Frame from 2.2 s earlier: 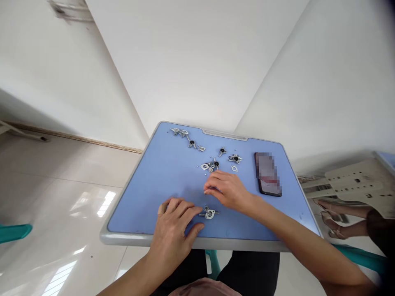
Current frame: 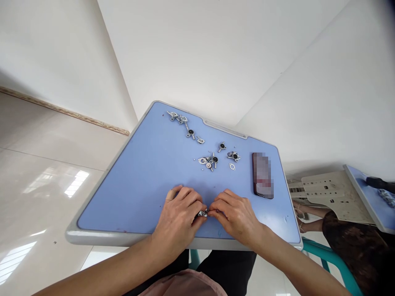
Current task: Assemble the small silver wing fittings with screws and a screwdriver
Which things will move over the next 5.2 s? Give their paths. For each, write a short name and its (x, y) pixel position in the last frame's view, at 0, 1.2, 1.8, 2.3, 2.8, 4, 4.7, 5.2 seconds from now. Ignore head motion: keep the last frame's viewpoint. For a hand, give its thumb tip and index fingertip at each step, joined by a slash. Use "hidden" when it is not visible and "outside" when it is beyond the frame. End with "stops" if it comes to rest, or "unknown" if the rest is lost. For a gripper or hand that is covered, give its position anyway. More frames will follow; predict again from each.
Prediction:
small silver screwdriver: hidden hidden hidden hidden hidden (230, 211) (229, 216) (221, 214)
right hand: (209, 209)/(211, 211) (217, 209)/(217, 211) (216, 199)/(212, 199) (214, 201)/(212, 204) (211, 208)/(209, 212) (231, 211)/(229, 215) (233, 216)/(229, 220) (223, 213)/(228, 215)

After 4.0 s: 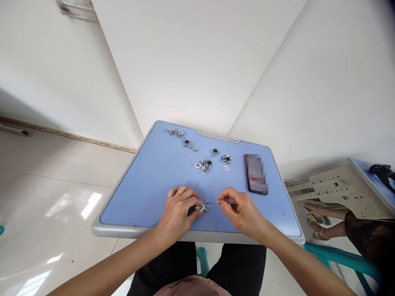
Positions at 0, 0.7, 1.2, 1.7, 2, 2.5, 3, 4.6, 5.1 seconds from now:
silver wing fitting with oval plate: (200, 208) (201, 207) (200, 207) (200, 207) (199, 207) (200, 207) (201, 208) (196, 183) (175, 136)
small silver screwdriver: (220, 201) (220, 206) (214, 206) (209, 208) (209, 206) (209, 204) (212, 204) (295, 171) (291, 171)
left hand: (200, 207)/(202, 206) (202, 207)/(205, 206) (202, 208)/(205, 206) (202, 208)/(205, 206) (202, 206)/(204, 208) (201, 207)/(205, 206) (201, 209)/(205, 205) (193, 184)/(196, 182) (175, 139)/(177, 134)
right hand: (220, 201)/(220, 206) (222, 206)/(219, 210) (215, 205)/(220, 207) (216, 205)/(222, 206) (215, 208)/(213, 206) (216, 203)/(222, 199) (216, 206)/(216, 197) (304, 172)/(295, 174) unknown

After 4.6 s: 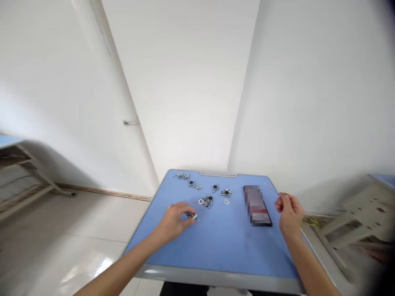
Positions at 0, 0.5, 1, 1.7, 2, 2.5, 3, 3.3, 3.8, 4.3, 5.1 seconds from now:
silver wing fitting with oval plate: (193, 216) (177, 180) stops
silver wing fitting with black centre: (191, 183) (191, 183) (190, 183) (202, 227) stops
silver oval plate: (199, 187) (199, 187) (199, 187) (199, 187) (199, 187) (196, 191) (194, 211) (204, 215) (208, 210) (208, 206) (206, 213)
small silver screwdriver: (277, 193) (278, 195) (279, 196) (223, 219) (222, 224) (222, 225) (221, 224) hidden hidden hidden hidden
left hand: (191, 219)/(194, 217) (178, 182)/(180, 177) (187, 183)/(193, 185) (200, 231)/(203, 229) (190, 186)/(196, 185) (190, 187)/(192, 191) (184, 211)/(187, 217) (196, 217)/(198, 224) (204, 210)/(203, 211) (208, 202)/(207, 205) (202, 213)/(204, 217)

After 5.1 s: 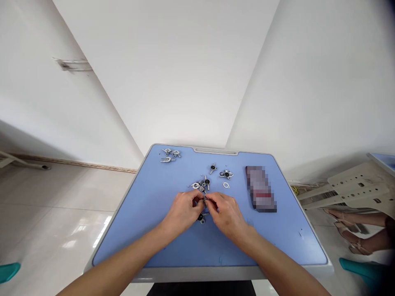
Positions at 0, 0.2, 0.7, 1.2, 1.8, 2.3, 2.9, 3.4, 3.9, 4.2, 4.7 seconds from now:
silver oval plate: (204, 197) (204, 198) (206, 199) (206, 201) (206, 200) (205, 198) (202, 189) (207, 195) stops
left hand: (201, 202)/(203, 206) (200, 201)/(207, 204) (206, 191)/(210, 197) (208, 200)/(206, 197) (207, 199)/(206, 196) (210, 201)/(205, 197) (204, 192)/(201, 188) (209, 197)/(205, 191) (207, 201)/(207, 195) (209, 201)/(208, 195) (211, 201)/(207, 195)
right hand: (209, 200)/(203, 200) (209, 201)/(203, 201) (209, 198)/(202, 199) (209, 195)/(203, 196) (210, 196)/(203, 195) (211, 196)/(203, 197) (218, 192)/(216, 189) (205, 200)/(207, 204) (205, 205)/(208, 208) (209, 207)/(211, 208) (209, 206)/(206, 207)

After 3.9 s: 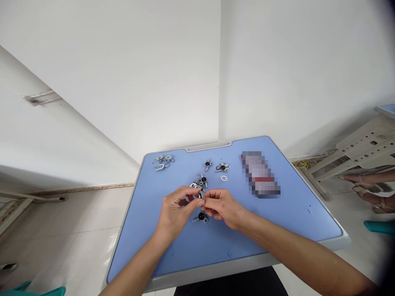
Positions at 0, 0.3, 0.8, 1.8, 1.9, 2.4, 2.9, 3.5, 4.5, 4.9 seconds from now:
silver wing fitting with black centre: (201, 216) (201, 216) (201, 216) (201, 216) (201, 216) (201, 216) (201, 216) (201, 216) (193, 208) (199, 215)
silver oval plate: (201, 195) (203, 196) (201, 196) (199, 189) (197, 188) (194, 196) (192, 200) (196, 210) (198, 213) (197, 215)
left hand: (203, 199)/(202, 193) (204, 199)/(203, 193) (205, 199)/(202, 193) (204, 194)/(200, 185) (201, 192)/(198, 183) (196, 196)/(198, 190) (195, 202)/(195, 194) (198, 211)/(201, 206) (188, 219)/(191, 200) (191, 221)/(198, 203)
right hand: (200, 204)/(205, 206) (205, 205)/(209, 205) (205, 204)/(203, 205) (205, 191)/(206, 196) (204, 193)/(205, 199) (204, 206)/(201, 211) (205, 216)/(202, 221) (226, 196)/(223, 195) (206, 213)/(205, 219) (204, 216)/(204, 221)

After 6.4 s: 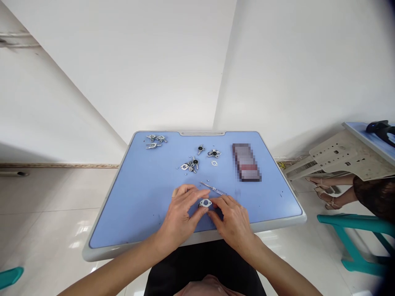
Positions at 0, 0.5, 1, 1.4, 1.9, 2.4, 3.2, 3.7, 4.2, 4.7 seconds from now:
silver oval plate: (206, 203) (176, 190) (171, 190) (176, 193) (186, 196) (187, 192) (186, 193) (187, 193) (185, 193) (186, 196)
small round metal cap: hidden (197, 204) (186, 192) hidden hidden hidden hidden hidden hidden hidden
left hand: (204, 202)/(209, 192) (178, 191)/(180, 179) (172, 192)/(174, 180) (177, 194)/(180, 182) (186, 197)/(188, 184) (178, 202)/(186, 184) (186, 197)/(188, 184) (186, 195)/(188, 191) (183, 194)/(187, 189) (183, 197)/(188, 193)
right hand: (211, 210)/(210, 205) (203, 203)/(202, 207) (191, 192)/(190, 198) (190, 198)/(189, 194) (188, 192)/(190, 192) (193, 192)/(190, 194) (190, 188)/(189, 192) (218, 183)/(216, 185) (193, 192)/(194, 195) (195, 197)/(194, 200)

